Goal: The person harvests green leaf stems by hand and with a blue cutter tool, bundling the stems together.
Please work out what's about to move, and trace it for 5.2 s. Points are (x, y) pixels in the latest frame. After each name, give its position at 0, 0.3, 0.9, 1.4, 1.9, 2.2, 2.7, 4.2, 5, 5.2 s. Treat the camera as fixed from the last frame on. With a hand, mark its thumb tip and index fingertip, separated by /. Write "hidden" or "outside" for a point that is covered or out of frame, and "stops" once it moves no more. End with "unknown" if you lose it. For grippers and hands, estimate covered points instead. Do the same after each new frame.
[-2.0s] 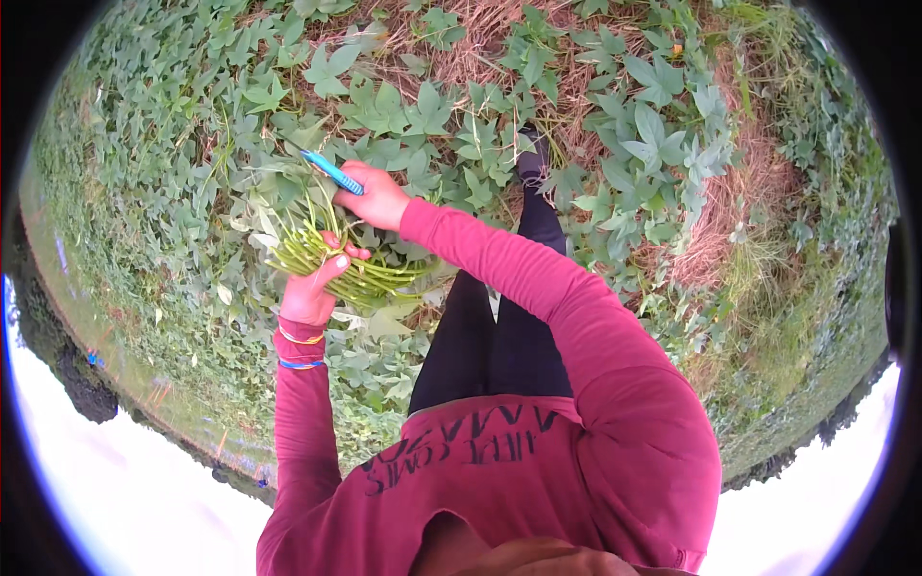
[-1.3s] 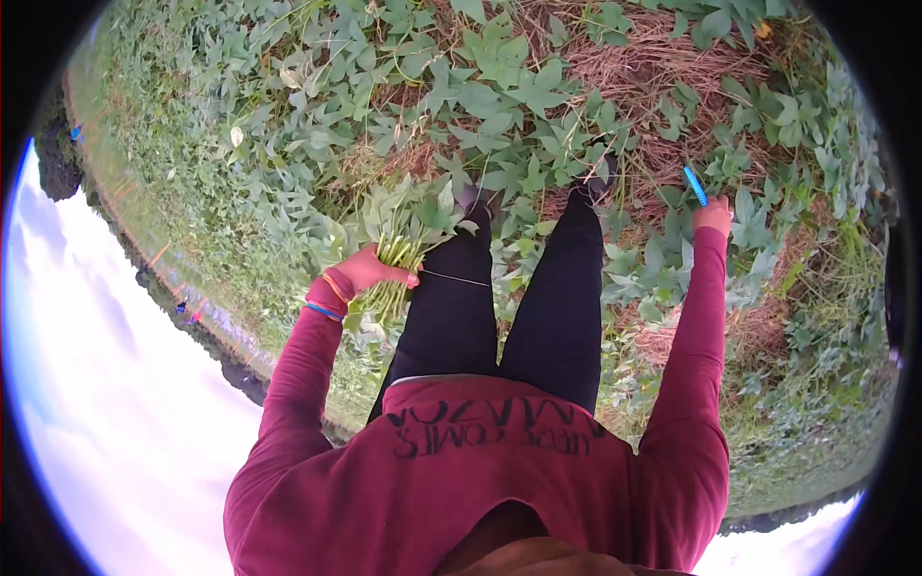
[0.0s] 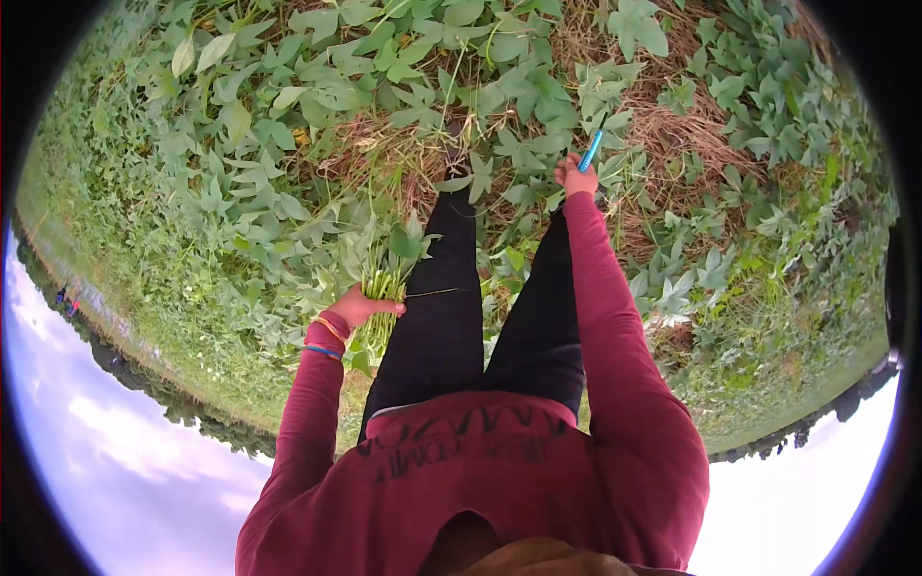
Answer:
bundle of green leafy stems: (380, 294) (374, 287) (350, 259) (403, 13) (442, 14) (483, 61) (495, 217) (264, 302) (288, 44) outside
blue cutter knife: (592, 148) (610, 111) (383, 33) (382, 25) outside outside (754, 116) (395, 47) (299, 22) outside
left hand: (402, 306)/(400, 295) (399, 290)/(399, 280) (372, 283)/(367, 264) outside outside (518, 52)/(507, 43) (517, 191)/(514, 178) (266, 294)/(266, 280) (270, 2)/(296, 8) outside
right hand: (571, 159)/(570, 157) (577, 113)/(579, 104) (428, 34)/(416, 28) (438, 20)/outside outside outside (698, 118)/(700, 95) (417, 43)/(399, 38) (310, 2)/outside outside

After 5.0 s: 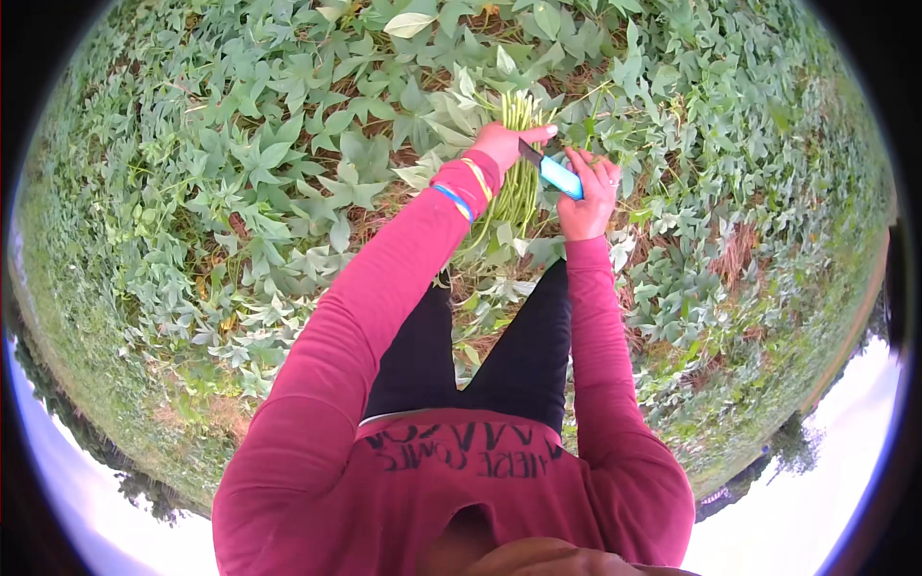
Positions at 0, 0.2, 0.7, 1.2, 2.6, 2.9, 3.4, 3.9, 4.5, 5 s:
bundle of green leafy stems: (513, 156) (548, 149) (583, 190) (630, 282) (609, 271) (615, 268) (612, 252) (611, 256) (617, 266) (630, 248)
blue cutter knife: (556, 174) (617, 182) (628, 188) (636, 192) (649, 251) (659, 206) (633, 257) (657, 247) (647, 282) (714, 198)
left hand: (546, 128)/(534, 136) (577, 128)/(558, 129) (598, 171)/(593, 173) (646, 282)/(636, 267) (625, 255)/(613, 241) (628, 258)/(612, 239) (644, 251)/(610, 248) (633, 260)/(611, 241) (635, 275)/(611, 257) (649, 241)/(634, 227)
right hand: (570, 170)/(566, 146) (614, 164)/(621, 149) (630, 122)/(632, 122) (638, 200)/(617, 198) (650, 255)/(650, 246) (652, 211)/(644, 203) (628, 273)/(627, 267) (658, 253)/(664, 260) (647, 289)/(648, 292) (690, 219)/(689, 212)

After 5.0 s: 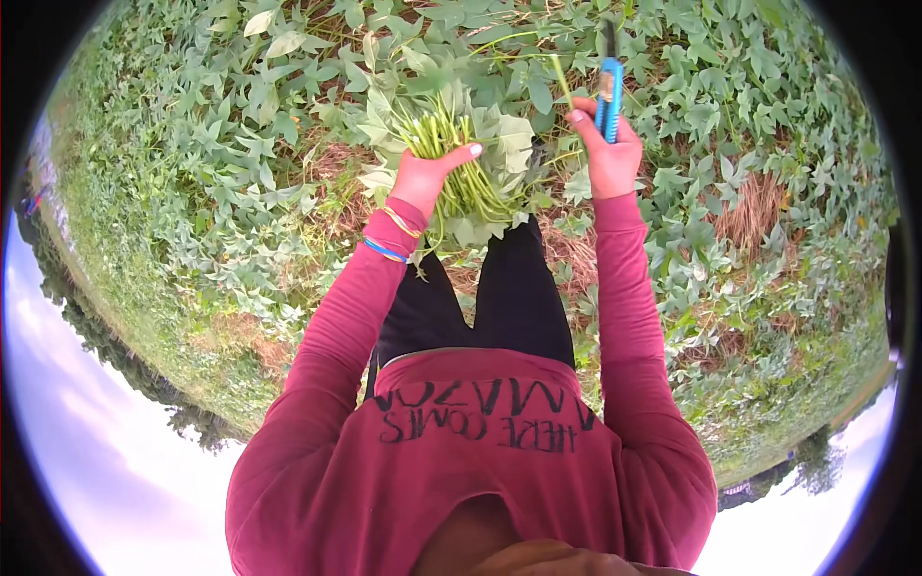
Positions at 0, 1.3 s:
blue cutter knife: (609, 92) (528, 85)
left hand: (482, 153)/(472, 139) (465, 144)/(462, 146)
right hand: (565, 124)/(566, 115) (513, 107)/(515, 99)

